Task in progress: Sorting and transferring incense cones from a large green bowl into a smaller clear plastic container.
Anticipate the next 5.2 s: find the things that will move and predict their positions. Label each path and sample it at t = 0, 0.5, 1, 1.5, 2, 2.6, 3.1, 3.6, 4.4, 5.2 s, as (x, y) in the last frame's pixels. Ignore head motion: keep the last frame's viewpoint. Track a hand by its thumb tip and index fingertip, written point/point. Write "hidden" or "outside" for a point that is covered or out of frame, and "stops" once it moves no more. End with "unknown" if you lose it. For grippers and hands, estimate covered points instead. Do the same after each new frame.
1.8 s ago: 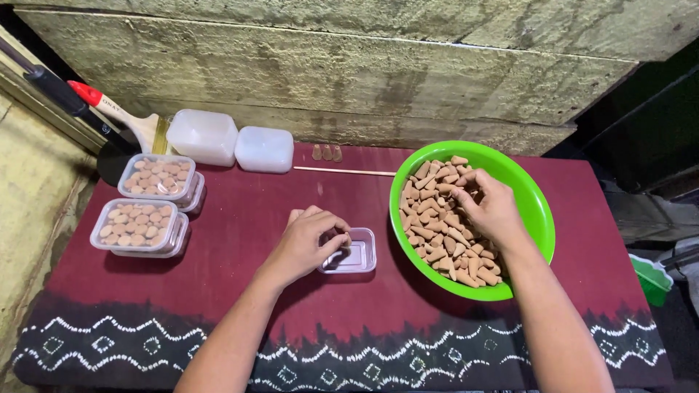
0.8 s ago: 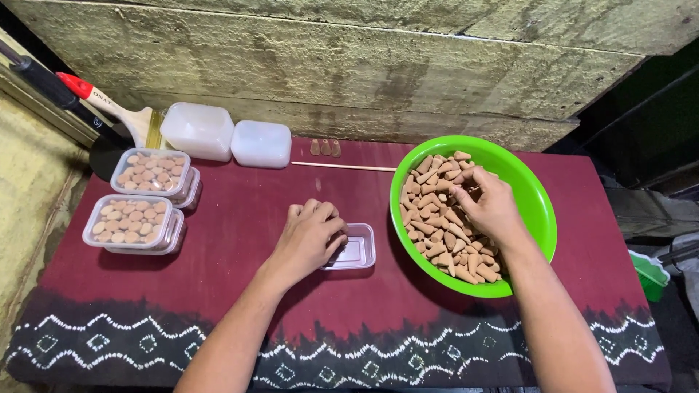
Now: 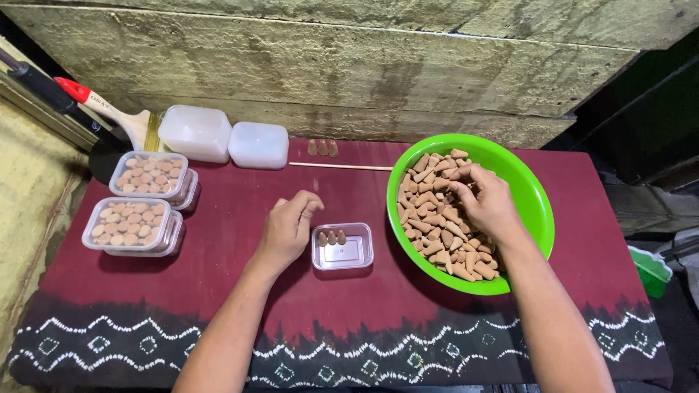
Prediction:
tan incense cone: hidden hidden hidden hidden hidden hidden hidden (492, 181) (470, 173) (441, 149)
left hand: (317, 203)/(323, 211) (436, 191)/(444, 169) (441, 163)/(442, 152) (436, 170)/(439, 161) (438, 170)/(441, 160) (436, 168)/(438, 159) (436, 168)/(438, 158) (445, 168)/(454, 158) (458, 173)/(467, 157) (440, 155)/(441, 143)
right hand: (450, 183)/(450, 178) (453, 180)/(450, 175) (442, 213)/(438, 192) (457, 217)/(438, 196) (500, 196)/(495, 179) (429, 245)/(420, 226) (493, 192)/(486, 180) (493, 186)/(489, 170) (477, 176)/(478, 153) (440, 259)/(434, 216)

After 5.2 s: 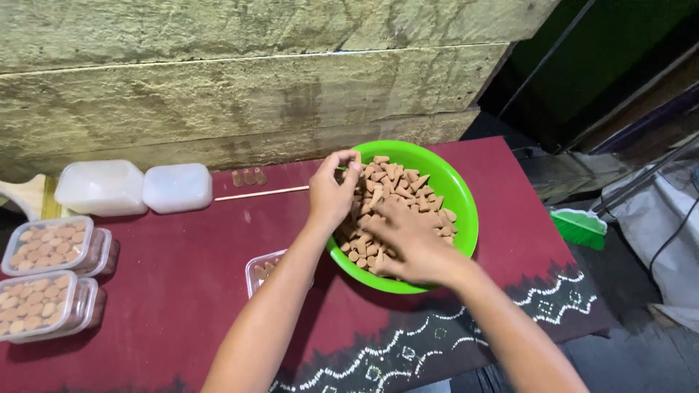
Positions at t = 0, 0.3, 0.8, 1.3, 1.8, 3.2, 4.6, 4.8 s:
right hand: (376, 267)/(363, 225) (385, 232)/(368, 206) (442, 176)/(430, 164) (368, 251)/(360, 212) (402, 233)/(412, 208) (385, 235)/(398, 209) (364, 190)/(365, 165) (360, 208)/(359, 172)

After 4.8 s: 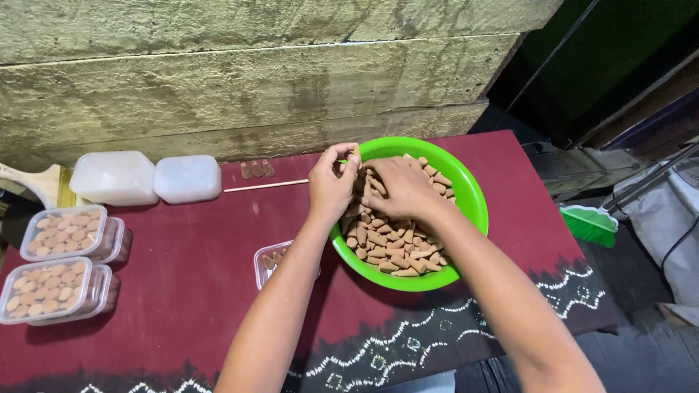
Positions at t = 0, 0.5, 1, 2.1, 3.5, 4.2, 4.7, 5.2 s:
right hand: (365, 201)/(365, 166) (401, 241)/(397, 232) (399, 185)/(393, 168) (388, 268)/(368, 246) (379, 224)/(384, 197) (361, 243)/(353, 226) (441, 191)/(437, 182) (449, 177)/(446, 162)

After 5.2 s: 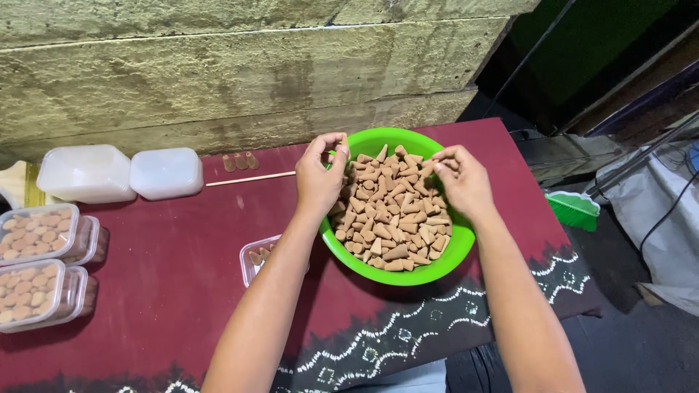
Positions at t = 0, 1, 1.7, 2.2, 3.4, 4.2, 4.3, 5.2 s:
right hand: (437, 167)/(434, 153) (377, 248)/(360, 212) (406, 165)/(404, 150) (369, 239)/(357, 203) (372, 233)/(366, 217) (396, 190)/(387, 170) (373, 221)/(361, 196) (386, 230)/(381, 212)

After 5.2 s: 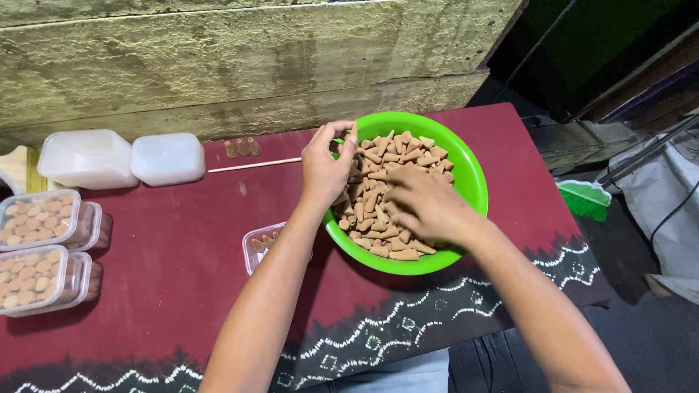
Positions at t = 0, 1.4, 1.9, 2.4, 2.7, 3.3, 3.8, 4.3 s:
tan incense cone: (354, 130) (354, 130) (354, 131) (356, 131) (356, 131) (339, 123) stops
left hand: (352, 140)/(353, 126) (353, 140)/(354, 127) (353, 140)/(355, 128) (355, 140)/(355, 128) (354, 140)/(356, 127) (338, 132)/(338, 119) stops
right hand: (391, 218)/(386, 200) (400, 189)/(387, 166) (393, 240)/(387, 214) (400, 215)/(402, 211) (395, 239)/(402, 228) (404, 202)/(395, 198) (359, 218)/(343, 205) (400, 192)/(400, 180)

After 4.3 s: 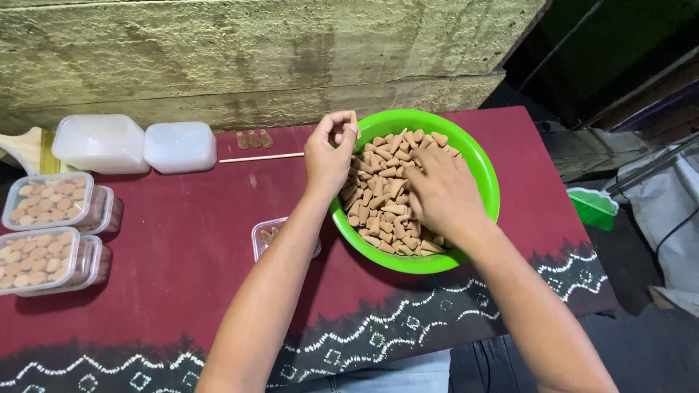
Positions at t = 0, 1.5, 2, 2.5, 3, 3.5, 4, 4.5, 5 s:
tan incense cone: (354, 119) (368, 131) (374, 134) stops
left hand: (354, 129)/(353, 116) (367, 140)/(369, 130) (373, 145)/(375, 132) stops
right hand: (410, 191)/(412, 179) (437, 202)/(440, 179) (381, 212)/(389, 184) (371, 214)/(366, 192) (371, 215)/(367, 191) (446, 170)/(442, 146) (394, 205)/(394, 175) (397, 248)/(388, 216) (421, 183)/(423, 156)

